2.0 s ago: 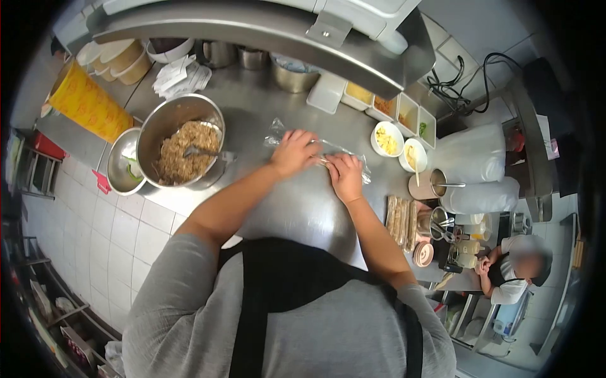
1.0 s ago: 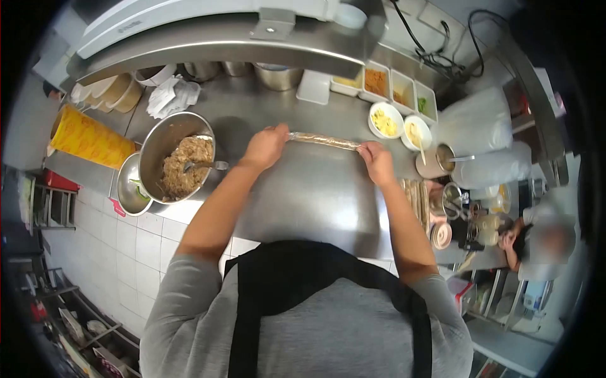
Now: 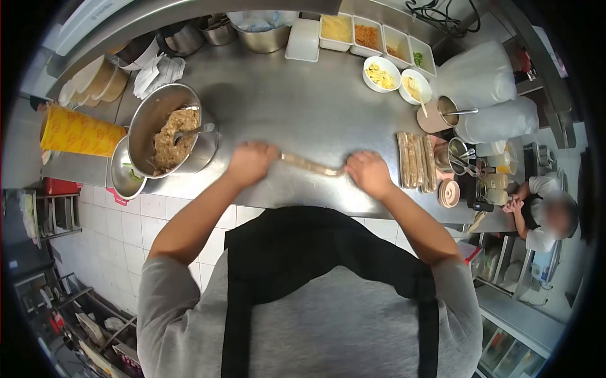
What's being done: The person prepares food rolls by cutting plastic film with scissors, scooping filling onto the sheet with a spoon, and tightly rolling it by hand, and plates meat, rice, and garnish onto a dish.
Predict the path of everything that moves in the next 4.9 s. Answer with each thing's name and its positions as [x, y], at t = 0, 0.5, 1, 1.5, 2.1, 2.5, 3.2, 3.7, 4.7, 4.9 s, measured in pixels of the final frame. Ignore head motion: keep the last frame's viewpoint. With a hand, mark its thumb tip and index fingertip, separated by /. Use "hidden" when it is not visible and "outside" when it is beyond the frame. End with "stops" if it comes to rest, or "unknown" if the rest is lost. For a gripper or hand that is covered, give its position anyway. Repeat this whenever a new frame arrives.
film-wrapped filling roll: [311, 165] [317, 99] [322, 125] [313, 170] [311, 80] [315, 82] [313, 81] [310, 80] [420, 165] [425, 164]
left hand: [268, 157]/[268, 153] [280, 101]/[278, 102] [279, 131]/[279, 127] [268, 175]/[273, 168] [280, 80]/[280, 80] [290, 83]/[291, 81] [295, 72]/[297, 71] [302, 80]/[307, 73] [423, 153]/[432, 156] [425, 152]/[433, 153]
right hand: [349, 167]/[353, 163] [351, 101]/[350, 98] [359, 130]/[359, 128] [353, 171]/[351, 168] [337, 78]/[340, 80] [331, 75]/[332, 74] [331, 73]/[329, 70] [328, 83]/[323, 76] [428, 180]/[436, 171] [431, 182]/[438, 170]

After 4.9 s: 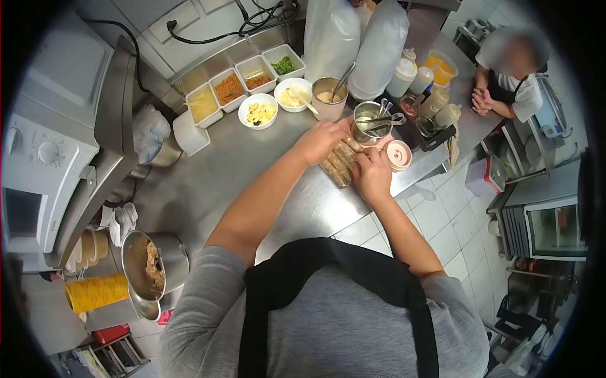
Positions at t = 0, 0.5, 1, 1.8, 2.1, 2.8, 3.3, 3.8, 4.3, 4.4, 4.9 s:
yellow roll of plastic film: [97, 293] [97, 293] [97, 293] [97, 293] [97, 293] [80, 332] [173, 302] [268, 226] [266, 226] [266, 226] [271, 233]
left hand: [336, 145]/[343, 139] [331, 143]/[348, 130] outside [105, 340]/[103, 342] [107, 321]/[98, 329] unknown
right hand: [358, 167]/[356, 152] [363, 166]/[365, 148] [360, 171]/[350, 156] [230, 201]/[223, 201] [170, 234]/[164, 236] [198, 263]/[193, 262] [252, 256]/[235, 264] [321, 216]/[326, 206] [268, 226]/[265, 223] [265, 222]/[265, 220] [257, 234]/[256, 226]

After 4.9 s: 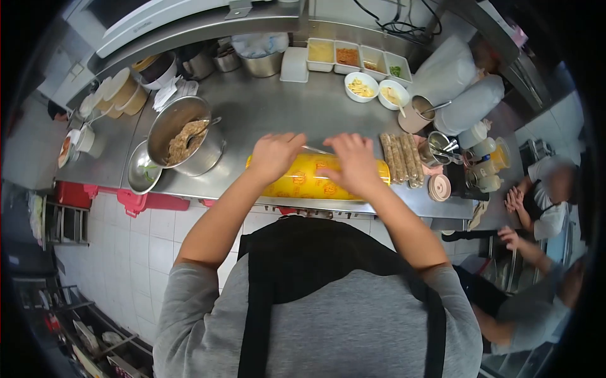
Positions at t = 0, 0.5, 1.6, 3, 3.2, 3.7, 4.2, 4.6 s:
yellow roll of plastic film: [317, 178] [317, 188] [311, 184] [311, 184] [311, 184] [311, 184] [311, 184] [312, 194]
left hand: [301, 150]/[295, 146] [277, 155]/[271, 152] [267, 89]/[267, 88] [277, 93]/[273, 91] [305, 129]/[310, 117] [293, 127]/[297, 105] [301, 138]/[312, 113] [238, 173]/[214, 162]
right hand: [327, 158]/[332, 151] [362, 165]/[369, 163] [374, 101]/[374, 103] [325, 110]/[319, 105] [326, 123]/[318, 110] [330, 127]/[329, 107] [361, 130]/[362, 126] [369, 180]/[369, 177]

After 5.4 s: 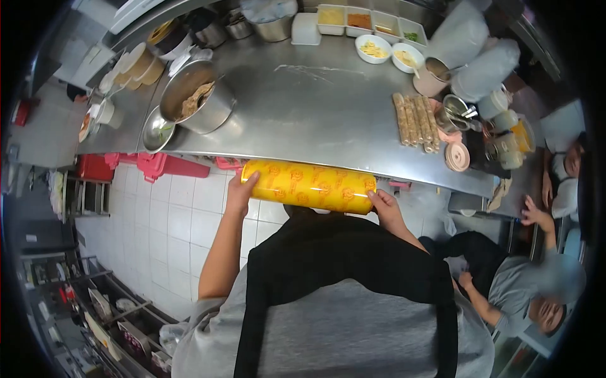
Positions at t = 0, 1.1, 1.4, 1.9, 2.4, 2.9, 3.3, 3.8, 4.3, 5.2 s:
yellow roll of plastic film: [309, 186] [287, 190] [281, 193] [271, 198] [336, 178] [307, 198] [308, 200] [308, 201] [307, 201] hidden
shallow steel bowl with green scraps: [159, 129] [161, 128] [147, 114] [142, 107] stops
red-handled scissors: hidden hidden [167, 109] [162, 130] [174, 154] [376, 167] [395, 193] [382, 187] [364, 182] [354, 179]
left hand: [257, 173]/[257, 169] [267, 175]/[271, 163] [263, 173]/[270, 161] [259, 175]/[266, 165] [264, 186]/[263, 176] [262, 197]/[264, 188] [258, 193]/[261, 185] stops
right hand: [370, 191]/[367, 202] [161, 142]/[170, 142] [149, 130]/[158, 119] [170, 142]/[169, 136] [188, 157]/[187, 154] [386, 193]/[376, 165] [407, 209]/[399, 192] [394, 202]/[386, 187] [372, 195]/[366, 179] [363, 195]/[359, 178]

